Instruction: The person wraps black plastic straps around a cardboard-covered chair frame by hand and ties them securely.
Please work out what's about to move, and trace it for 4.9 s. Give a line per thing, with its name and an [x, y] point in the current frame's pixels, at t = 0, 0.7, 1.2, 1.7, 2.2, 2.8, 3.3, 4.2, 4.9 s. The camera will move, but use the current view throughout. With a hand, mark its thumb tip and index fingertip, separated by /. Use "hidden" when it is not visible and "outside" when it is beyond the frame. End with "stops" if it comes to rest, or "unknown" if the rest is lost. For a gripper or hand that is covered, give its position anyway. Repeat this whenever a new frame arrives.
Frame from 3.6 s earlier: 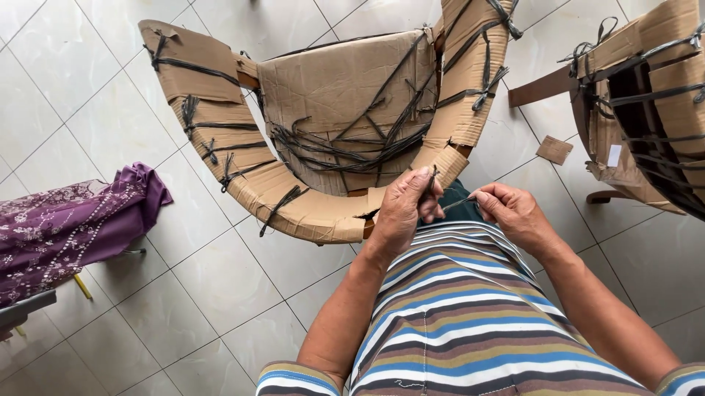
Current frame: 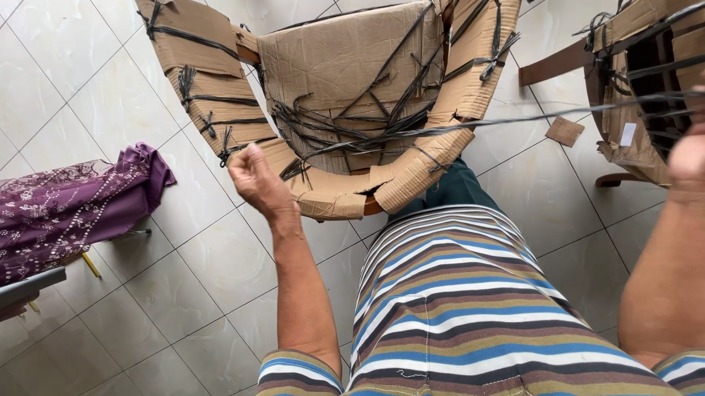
black plastic strap: [474, 124] [537, 131] [436, 161] [424, 142] [407, 158] [407, 155] [413, 152] [410, 155] [492, 153]
left hand: [250, 148]/[252, 152] [406, 170]/[405, 185] [429, 145]/[429, 157] [420, 163]/[429, 154] [406, 156]/[413, 174] [407, 159]/[409, 155] [406, 157]/[402, 150] [402, 157]/[397, 145] [408, 178]/[406, 185]
right hand: outside/[698, 89] [702, 69]/[665, 85] [439, 173]/[430, 187] [433, 170]/[419, 128] [421, 182]/[411, 145] [418, 168]/[415, 149] [414, 165]/[418, 150] [421, 158]/[413, 162] [585, 71]/[568, 98]

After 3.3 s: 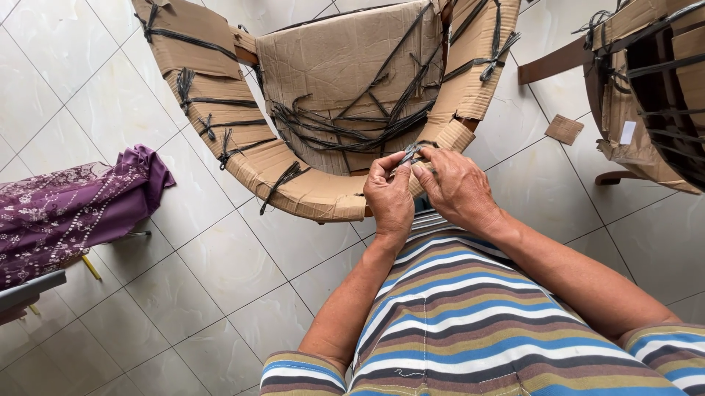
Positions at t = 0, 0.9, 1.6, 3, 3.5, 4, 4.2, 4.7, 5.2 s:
black plastic strap: [413, 154] [410, 157] [492, 155] [578, 137] [500, 129] [444, 123] [426, 120] [416, 128] [407, 121]
left hand: [406, 159]/[402, 152] [402, 159]/[397, 148] [408, 181]/[406, 188] [410, 148]/[409, 145] [425, 126]/[418, 136] [432, 113]/[436, 124] [420, 111]/[428, 115] [400, 104]/[409, 113] [358, 108]/[362, 107]
right hand: [414, 167]/[418, 152] [421, 161]/[413, 165] [586, 73]/[568, 100] [571, 133]/[561, 134] [476, 142]/[478, 151] [470, 145]/[473, 151] [493, 146]/[496, 151] [460, 157]/[462, 159] [467, 146]/[465, 161]

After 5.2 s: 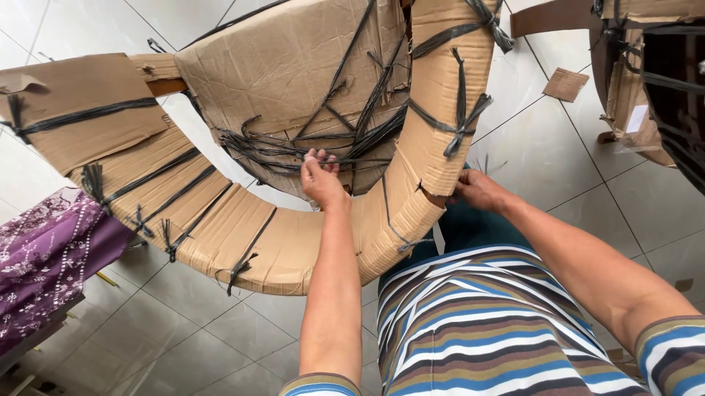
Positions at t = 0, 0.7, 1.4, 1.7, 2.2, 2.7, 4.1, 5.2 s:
black plastic strap: [369, 161] [451, 227] [472, 178] [482, 155] [488, 158] [474, 147] [458, 191] [470, 171]
left hand: [309, 158]/[314, 150] [255, 214]/[267, 210] [299, 188]/[312, 181] [301, 174]/[314, 170] [296, 183]/[309, 179] [298, 169]/[310, 166] [463, 186]/[465, 177] [475, 185]/[479, 169]
right hand: [442, 180]/[441, 194] [490, 222]/[482, 238] [541, 155]/[535, 164] [557, 134]/[554, 143] [583, 142]/[582, 152] [521, 154]/[518, 161] [461, 189]/[465, 201] [463, 173]/[468, 182]

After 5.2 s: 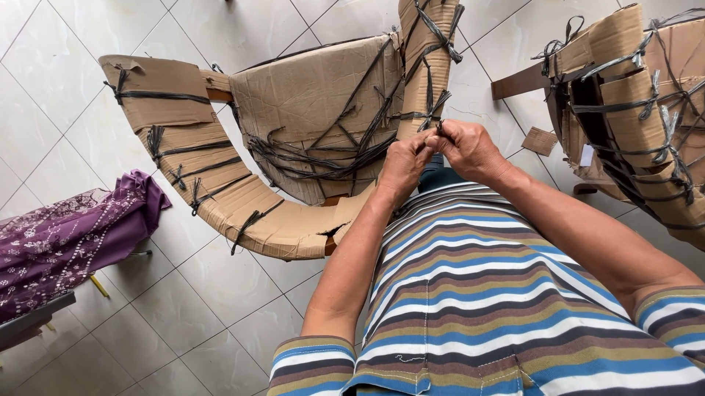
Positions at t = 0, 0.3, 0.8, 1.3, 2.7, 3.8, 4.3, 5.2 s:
black plastic strap: [436, 132] [436, 138] [439, 132] [440, 134] [441, 133] [455, 135] [426, 151] [446, 134]
left hand: [439, 138]/[442, 131] [441, 144]/[445, 147] [439, 142]/[441, 146] [440, 139]/[441, 144] [440, 142]/[440, 146] [361, 131]/[368, 132] [433, 152]/[437, 145] [396, 141]/[400, 134]
right hand: [432, 135]/[436, 143] [440, 121]/[441, 131] [437, 132]/[436, 129] [448, 121]/[444, 130] [462, 135]/[456, 122] [495, 116]/[488, 133] [424, 133]/[432, 146] [453, 129]/[456, 147]

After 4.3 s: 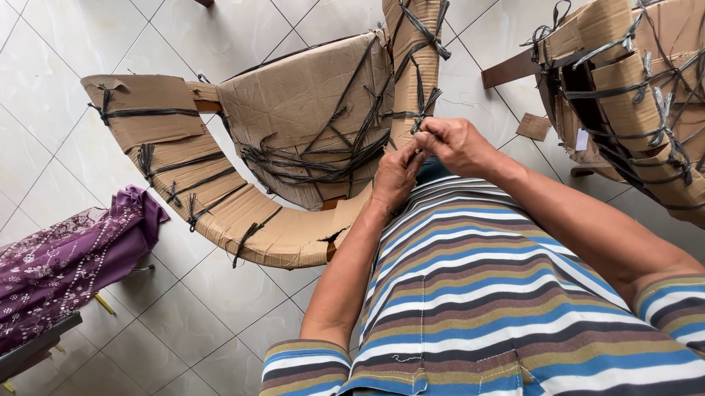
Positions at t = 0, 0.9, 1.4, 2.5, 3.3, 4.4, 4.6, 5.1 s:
black plastic strap: [420, 150] [439, 131] [443, 135] [435, 143] [412, 135] [415, 138] [413, 135] [417, 141]
left hand: [426, 151]/[430, 143] [389, 142]/[392, 135] [348, 161]/[350, 156] [360, 146]/[365, 143] [396, 124]/[397, 116] [422, 145]/[421, 156] [424, 154]/[420, 159] [422, 146]/[422, 155]
right hand: [417, 132]/[425, 145] [446, 126]/[450, 143] [463, 126]/[466, 148] [445, 135]/[448, 156] [413, 137]/[416, 153] [411, 139]/[408, 151] [410, 137]/[404, 145] [428, 146]/[421, 138]

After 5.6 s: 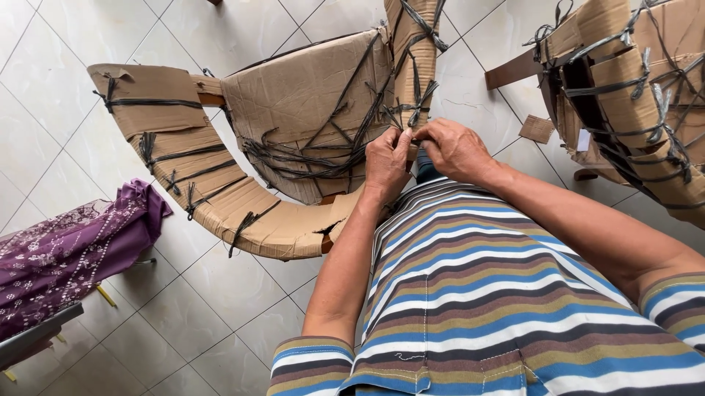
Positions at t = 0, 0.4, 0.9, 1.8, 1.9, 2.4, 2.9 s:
left hand: [409, 129]/[408, 145] [405, 128]/[408, 143] [394, 124]/[395, 136] [400, 148]/[398, 154] [401, 149]/[398, 153] [394, 134]/[405, 141] [400, 147]/[400, 143]
right hand: [422, 142]/[415, 138] [420, 145]/[419, 143] [406, 149]/[413, 150] [409, 140]/[415, 144] stops

